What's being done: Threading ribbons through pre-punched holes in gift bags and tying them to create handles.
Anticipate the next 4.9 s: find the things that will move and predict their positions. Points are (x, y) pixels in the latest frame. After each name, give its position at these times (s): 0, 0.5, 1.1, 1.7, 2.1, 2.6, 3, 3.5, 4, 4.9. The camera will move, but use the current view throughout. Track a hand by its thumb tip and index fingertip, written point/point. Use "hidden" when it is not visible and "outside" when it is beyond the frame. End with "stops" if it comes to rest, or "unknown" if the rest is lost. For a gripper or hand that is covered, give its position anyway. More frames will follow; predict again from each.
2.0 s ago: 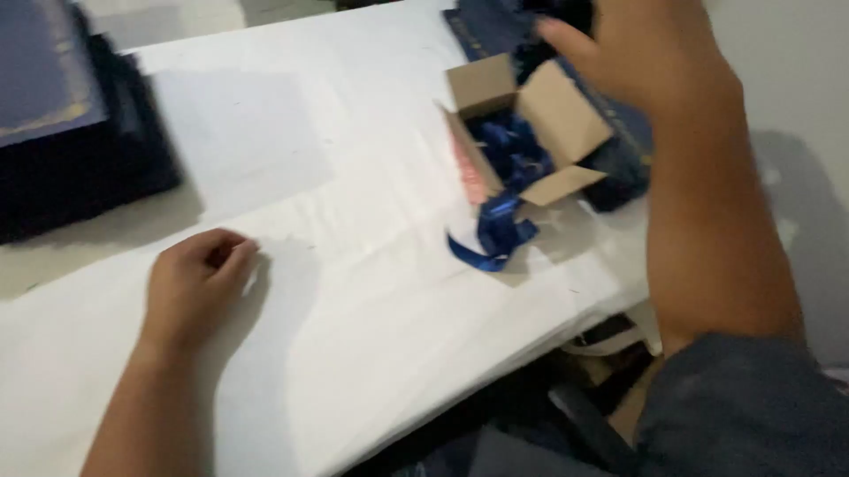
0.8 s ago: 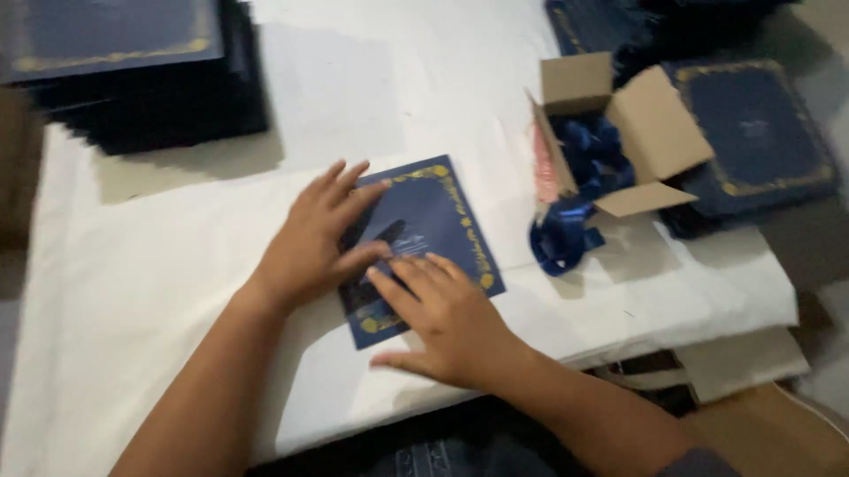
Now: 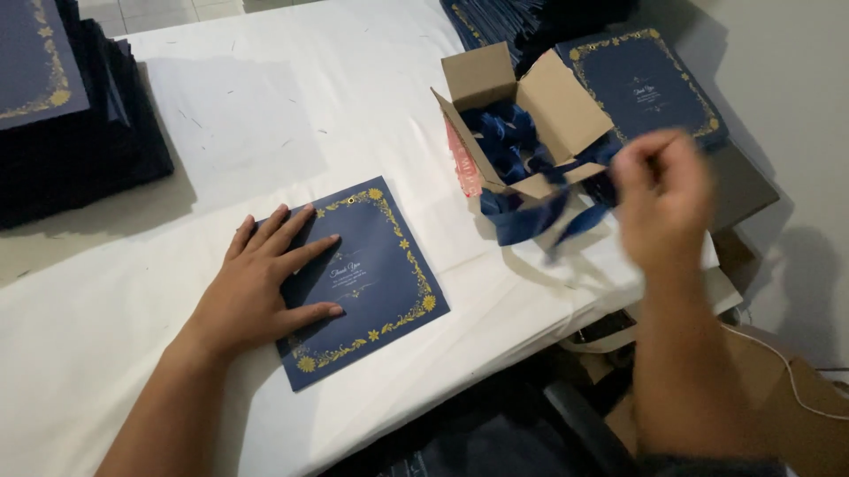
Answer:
navy satin ribbon: (590, 186) (496, 228) (388, 276) (475, 287) (443, 246) (449, 240) (457, 240) (458, 243) (460, 242) (465, 242)
tangled navy satin ribbons: (537, 216) (585, 208) stops
left hand: (342, 312)/(337, 237) (338, 313)/(336, 235) (333, 304)/(332, 311) (360, 298)/(350, 301) (339, 269)/(340, 271) (333, 264)/(314, 232) (323, 254)/(325, 251) (322, 262)/(322, 247) (323, 264)/(326, 253) (327, 278)/(333, 269)
right hand: (621, 151)/(618, 158) (591, 24)/outside (450, 260)/(455, 254) (361, 324)/(344, 279) (306, 288)/(293, 245) (338, 255)/(334, 254) (339, 254)/(333, 255) stops

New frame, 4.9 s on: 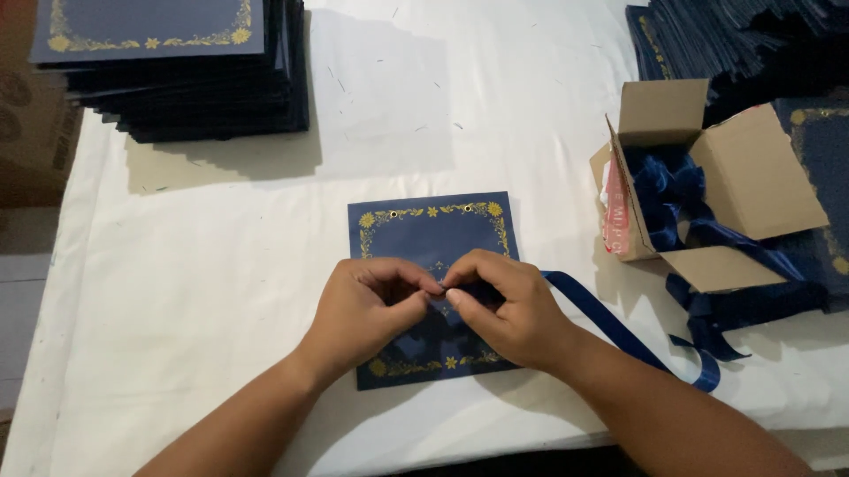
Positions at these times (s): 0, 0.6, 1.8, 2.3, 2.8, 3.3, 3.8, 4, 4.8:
navy gift bag with gold floral border: (439, 286) (439, 286) (441, 289) (426, 305) (429, 322) (457, 324) (460, 324) (462, 323) (463, 330)
navy satin ribbon: (593, 311) (594, 308) (623, 287) (606, 289) (610, 299) (606, 289) stops
left hand: (430, 299)/(439, 291) (430, 294)/(439, 279) (453, 219)/(454, 198) (432, 224)/(428, 208) (436, 233)/(438, 232) (439, 224)/(462, 236) (449, 236)/(457, 235) (449, 234)/(455, 232) (448, 241)/(453, 246)
right hand: (453, 284)/(443, 285) (453, 279)/(448, 286) (484, 200)/(490, 203) (467, 220)/(471, 230) (461, 233)/(465, 242) (465, 229)/(471, 237) (461, 232)/(469, 240) (462, 232)/(471, 241) (456, 237)/(463, 245)

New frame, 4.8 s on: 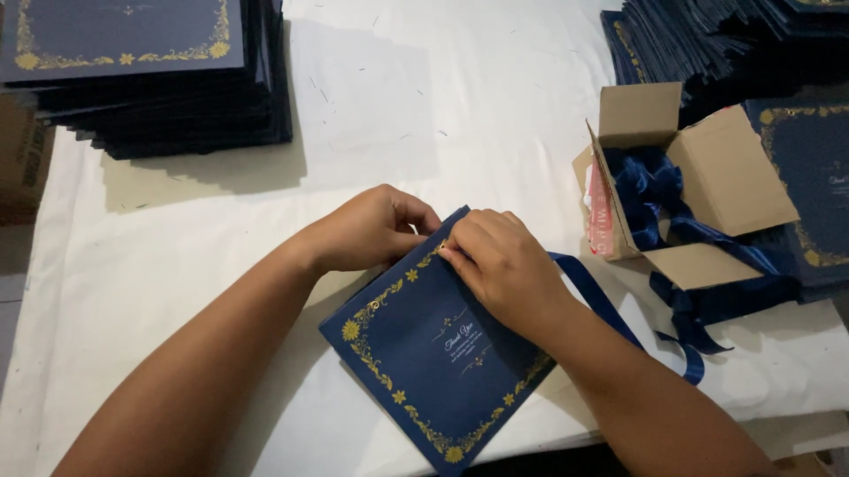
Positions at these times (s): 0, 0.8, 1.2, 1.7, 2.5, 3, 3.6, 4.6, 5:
navy gift bag with gold floral border: (455, 338) (451, 356) (438, 334) (442, 335) (449, 340) stops
navy satin ribbon: (594, 294) (425, 239) (460, 250) (455, 171) (374, 222) (389, 253) (460, 239) (438, 226) (441, 225)
left hand: (437, 250)/(442, 254) (380, 176)/(375, 171) (399, 180)/(399, 151) (443, 173)/(451, 174) (291, 165)/(329, 158) (437, 267)/(446, 257) (428, 263)/(416, 268) (393, 239)/(404, 227) (420, 261)/(418, 251)
right hand: (444, 246)/(452, 254) (443, 286)/(455, 243) (500, 253)/(499, 243) (478, 215)/(469, 208) (463, 218)/(444, 186) (432, 277)/(430, 203) (442, 247)/(431, 233) (430, 253)/(422, 252) (427, 254)/(419, 259)

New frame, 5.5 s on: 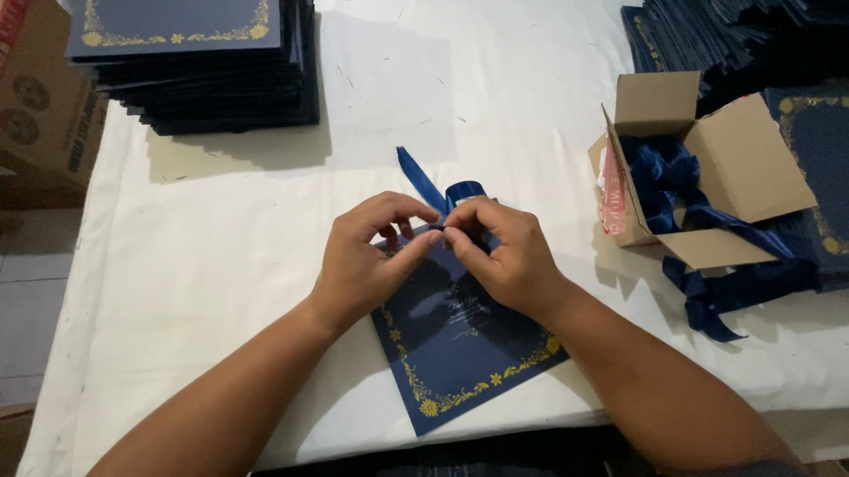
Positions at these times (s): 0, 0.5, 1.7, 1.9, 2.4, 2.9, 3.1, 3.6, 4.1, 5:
navy gift bag with gold floral border: (464, 307) (464, 307) (464, 307) (464, 307) (464, 307) (463, 307) (464, 305) (484, 296) (489, 306) (488, 306)
navy satin ribbon: (463, 191) (463, 191) (463, 195) (462, 195) (460, 193) (463, 195) (462, 195) (479, 185) (480, 192) (485, 178)
left hand: (437, 230)/(439, 217) (431, 231)/(438, 219) (428, 243)/(437, 235) (427, 239)/(436, 233) (427, 232)/(434, 237) (413, 226)/(409, 219) (400, 241)/(390, 237) (419, 236)/(414, 249) (420, 231)/(428, 251) (423, 258)/(428, 248)
right hand: (447, 227)/(442, 230) (444, 234)/(441, 231) (443, 225)/(433, 232) (444, 229)/(438, 233) (442, 229)/(436, 230) (448, 232)/(441, 231) (446, 232)/(444, 237) (436, 250)/(442, 253) (435, 249)/(445, 256) (408, 295)/(423, 239)

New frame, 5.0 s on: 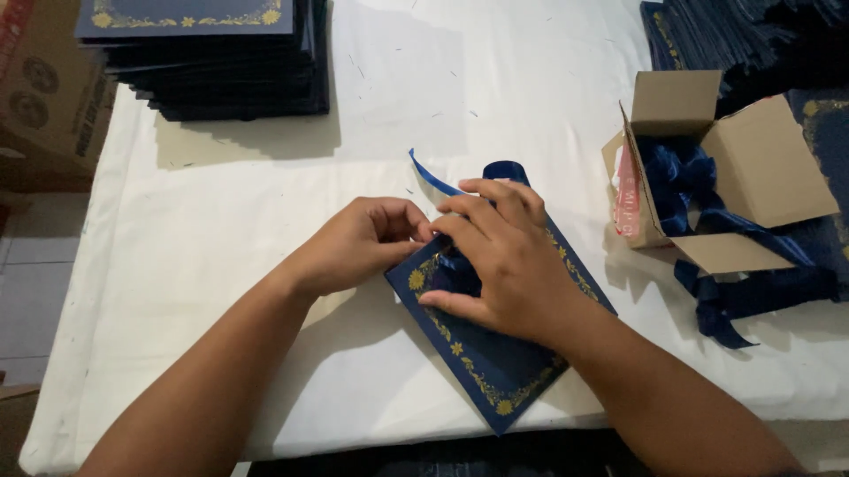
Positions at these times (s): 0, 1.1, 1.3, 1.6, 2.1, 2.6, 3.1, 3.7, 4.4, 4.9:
navy gift bag with gold floral border: (500, 305) (473, 342) (467, 348) (464, 350) (455, 358) stops
navy satin ribbon: (501, 174) (440, 259) (444, 263) (447, 275) (446, 280) (444, 278) (443, 278) (434, 223) (439, 214) (441, 213)
left hand: (435, 254)/(440, 244) (413, 240)/(388, 257) (409, 235)/(395, 248) (407, 220)/(396, 228) (398, 203)/(381, 215) (409, 163)/(386, 138) (402, 158)/(401, 149) (422, 155)/(429, 153) (405, 143)/(419, 146) (425, 163)/(433, 147)
right hand: (419, 291)/(436, 234) (463, 236)/(483, 218) (472, 234)/(480, 226) (473, 209)/(481, 209) (492, 183)/(493, 192) (461, 179)/(467, 173) (431, 195)/(436, 185) (434, 164)/(437, 159) (436, 163)/(434, 165) (432, 167)/(428, 176)

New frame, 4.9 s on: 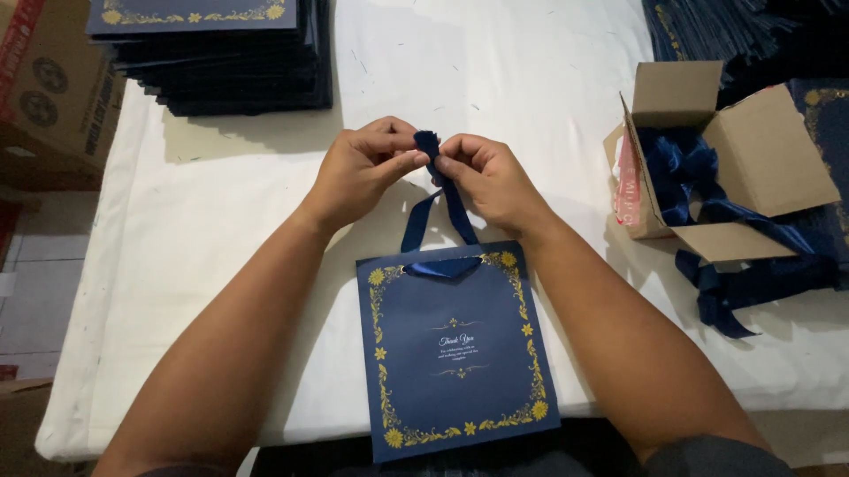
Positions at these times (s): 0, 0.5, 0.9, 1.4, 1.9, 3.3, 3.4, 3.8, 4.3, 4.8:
navy gift bag with gold floral border: (455, 344) (455, 344) (448, 330) (445, 328) (440, 322) (425, 269) stops
navy satin ribbon: (442, 205) (438, 206) (433, 202) (422, 203) (410, 209) (414, 170) (419, 167) (420, 157) (425, 157) (419, 168)
left hand: (425, 156)/(433, 141) (431, 152)/(436, 154) (413, 128)/(425, 128) (411, 121)/(418, 125) (397, 115)/(404, 118) (399, 180)/(386, 70) (409, 171)/(386, 51) (418, 164)/(418, 66) (420, 157)/(404, 55) (415, 152)/(386, 74)
right hand: (432, 160)/(429, 169) (429, 175)/(430, 178) (436, 182)/(427, 176) (417, 177)/(439, 162) (413, 192)/(404, 195) (418, 177)/(419, 181) (420, 175)/(423, 179) (434, 163)/(424, 166) (426, 159)/(432, 169) (426, 158)/(423, 157)

